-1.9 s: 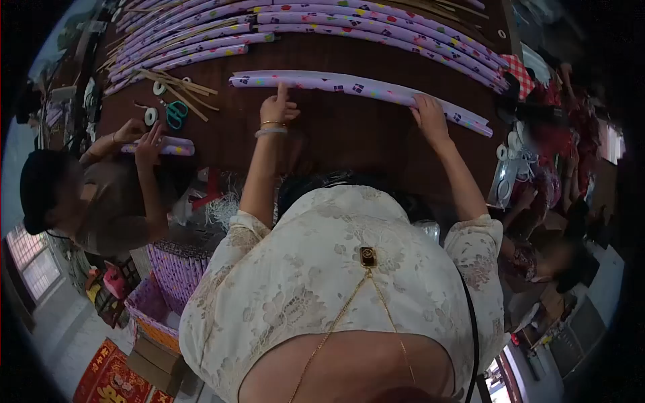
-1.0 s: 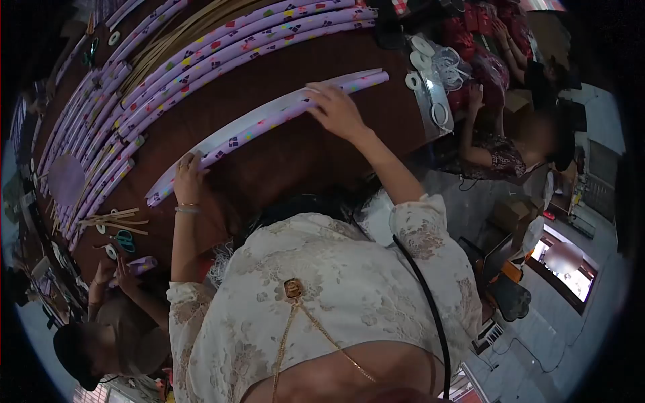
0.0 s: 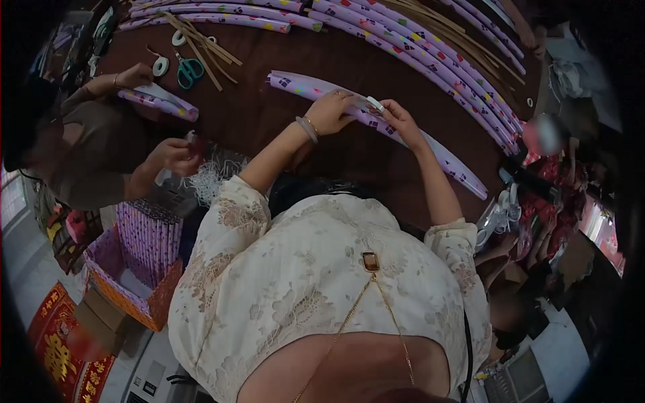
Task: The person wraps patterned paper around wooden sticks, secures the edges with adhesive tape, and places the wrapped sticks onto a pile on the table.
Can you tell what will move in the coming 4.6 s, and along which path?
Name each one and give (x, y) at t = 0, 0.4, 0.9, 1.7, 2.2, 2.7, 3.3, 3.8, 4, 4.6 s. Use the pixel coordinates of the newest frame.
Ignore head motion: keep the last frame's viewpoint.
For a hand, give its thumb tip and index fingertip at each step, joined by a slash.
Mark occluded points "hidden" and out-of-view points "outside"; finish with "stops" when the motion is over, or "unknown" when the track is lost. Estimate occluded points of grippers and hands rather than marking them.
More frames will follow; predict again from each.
purple patterned paper roll: (379, 119) (376, 118) (367, 111) (350, 100) (353, 102) (366, 105) (383, 119) stops
white tape roll: (375, 104) (373, 105) (365, 102) (364, 94) (364, 95) (384, 98) (437, 148) (434, 144) stops
left hand: (350, 114)/(358, 99) (363, 100)/(364, 96) (347, 90)/(343, 88) (279, 64)/(276, 64) (278, 64)/(274, 63) (279, 65)/(273, 60) (278, 64)/(271, 61) (279, 62)/(267, 60) (279, 62)/(268, 60) (279, 63)/(267, 54)
right hand: (382, 111)/(375, 107) (379, 109)/(373, 104) (372, 101)/(368, 101) (354, 96)/(365, 99) (354, 95)/(363, 99) (375, 100)/(384, 102) (432, 140)/(439, 145) (431, 137)/(438, 141) stops

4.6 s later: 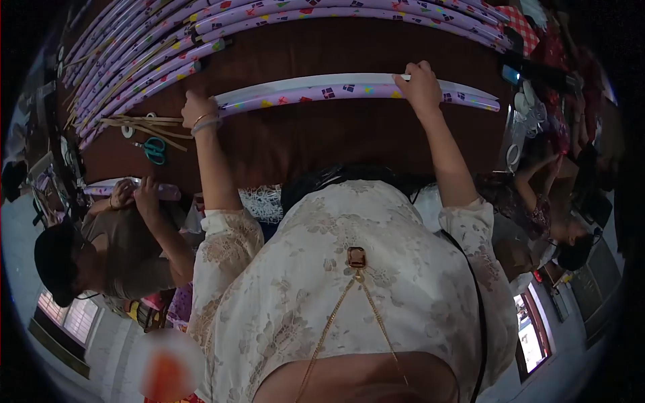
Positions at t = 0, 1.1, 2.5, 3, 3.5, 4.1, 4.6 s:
purple patterned paper roll: (338, 88) (361, 80) (386, 89) (387, 88) (388, 86) (390, 85) (405, 79)
white tape roll: (405, 78) (396, 77) (500, 96) (501, 94) (498, 92) (500, 92) (512, 99)
left hand: (211, 97)/(196, 97) (361, 72)/(348, 66) (352, 78)/(338, 65) (354, 78)/(340, 65) (358, 78)/(345, 66) (480, 89)/(485, 91) (485, 90)/(486, 86)
right hand: (397, 79)/(408, 77) (393, 74)/(396, 66) (491, 94)/(497, 95) (491, 93)/(498, 94) (489, 92)/(496, 90) (490, 93)/(496, 91) (504, 99)/(509, 99)

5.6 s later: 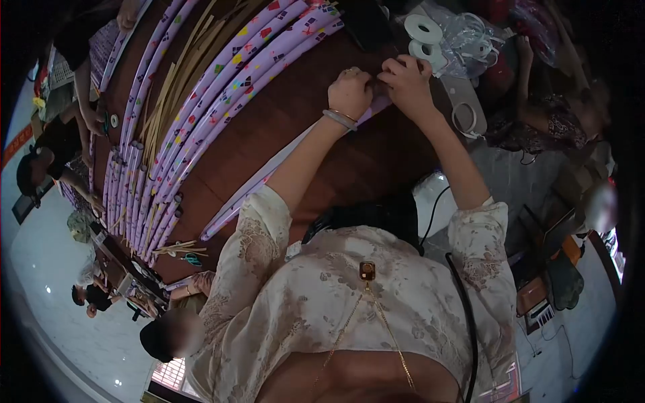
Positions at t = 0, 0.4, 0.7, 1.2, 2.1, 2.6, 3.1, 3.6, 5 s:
purple patterned paper roll: (282, 158) (280, 161) (276, 165) (279, 167) (270, 174) (255, 187) (255, 187) (250, 194) (260, 179)
white tape roll: (388, 77) (389, 82) hidden hidden (407, 82) stops
left hand: (367, 85)/(368, 79) (368, 83)/(370, 81) (368, 84)/(370, 83) (368, 89)/(369, 86) (348, 106)/(340, 85) (194, 137)/(185, 131) (204, 134)/(197, 129) (194, 195)/(185, 192) (214, 222)/(210, 217)
right hand: (387, 83)/(384, 80) (385, 85)/(383, 80) (383, 86)/(381, 78) (387, 85)/(380, 77) (402, 86)/(417, 59) (347, 58)/(346, 52) (258, 68)/(267, 53) (318, 123)/(314, 115) (372, 82)/(376, 78)

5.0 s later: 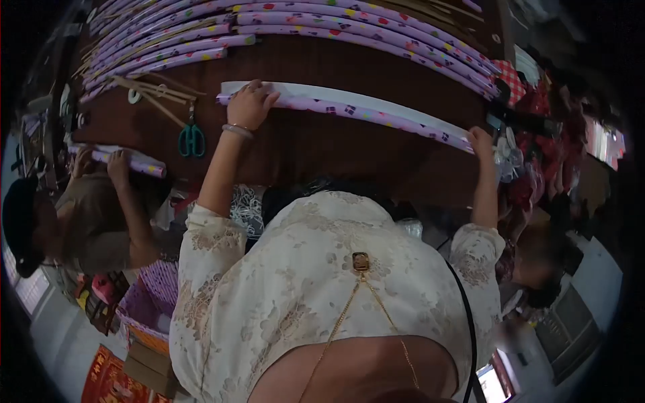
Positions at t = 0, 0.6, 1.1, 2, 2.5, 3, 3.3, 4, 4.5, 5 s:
purple patterned paper roll: (361, 109) (356, 103) (369, 107) (367, 111) (366, 115) (355, 107) (362, 105) (340, 107) (339, 108) (331, 113)
white tape backing strip: hidden hidden hidden hidden hidden (364, 95) (361, 85) (501, 202) (493, 133) (506, 146)
left hand: (276, 94)/(268, 87) (246, 82)/(246, 77) (246, 90)/(243, 87) (247, 95)/(248, 92) (248, 93)/(247, 92) (236, 87)/(229, 83) (319, 108)/(318, 95) (295, 108)/(297, 93) (291, 111)/(294, 93) (290, 105)/(288, 95)
right hand: (468, 132)/(470, 132) (275, 84)/(272, 80) (256, 88)/(258, 84) (251, 89)/(255, 86) (251, 88)/(256, 86) (405, 101)/(408, 99) (389, 90)/(390, 89) (559, 263)/(559, 261) (476, 151)/(477, 149) (503, 155)/(504, 153)

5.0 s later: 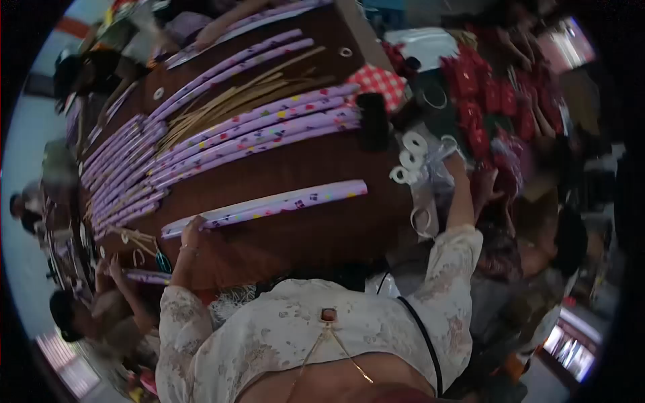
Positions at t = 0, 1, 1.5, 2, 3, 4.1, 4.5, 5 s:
purple patterned paper roll: (264, 207) (234, 214) (222, 216) (213, 215) (224, 220) (212, 225) stops
long flat wooden stick: hidden hidden hidden (209, 108) (169, 238) (234, 233) (238, 227) (226, 228)
short flat wooden stick: hidden hidden hidden hidden (129, 222) (237, 259) stops
left hand: (206, 226)/(203, 218) (216, 223)/(211, 218) (211, 226)/(208, 217) (212, 228)/(208, 217) (214, 224)/(208, 217) (197, 216)/(194, 211) (179, 233)/(192, 229) (219, 236)/(216, 230)
right hand: (446, 160)/(449, 155) (299, 208)/(294, 194) (271, 195)/(274, 188) (194, 127)/(196, 121) (153, 242)/(159, 230) (243, 229)/(245, 230) (242, 225)/(246, 226) (238, 221)/(240, 221)

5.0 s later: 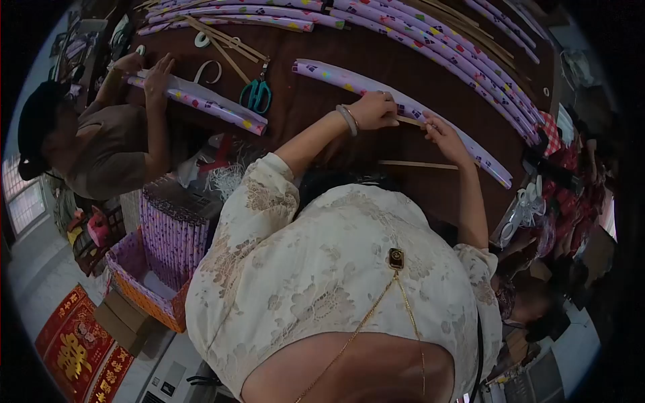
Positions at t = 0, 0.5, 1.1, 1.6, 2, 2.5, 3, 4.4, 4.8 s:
purple patterned paper roll: (408, 107) (408, 107) (408, 107) (408, 107) (394, 101) (392, 102) (395, 109) (425, 125) (426, 126)
long flat wooden stick: (405, 120) (381, 96) (399, 104) (372, 87) (363, 80) (360, 80) (362, 86) (373, 88) (372, 88)
left hand: (394, 122)/(392, 113) (321, 65)/(319, 62) (376, 99)/(374, 94) (314, 65)/(307, 62) (310, 60)/(297, 55) (304, 60)/(294, 54) stops
right hand: (427, 127)/(423, 126) (429, 119)/(425, 117) (427, 119)/(423, 117) (422, 109)/(422, 110) (419, 104)/(422, 106) (416, 104)/(422, 108) (417, 110)/(425, 114) (419, 112)/(429, 120) (418, 114)/(427, 120)

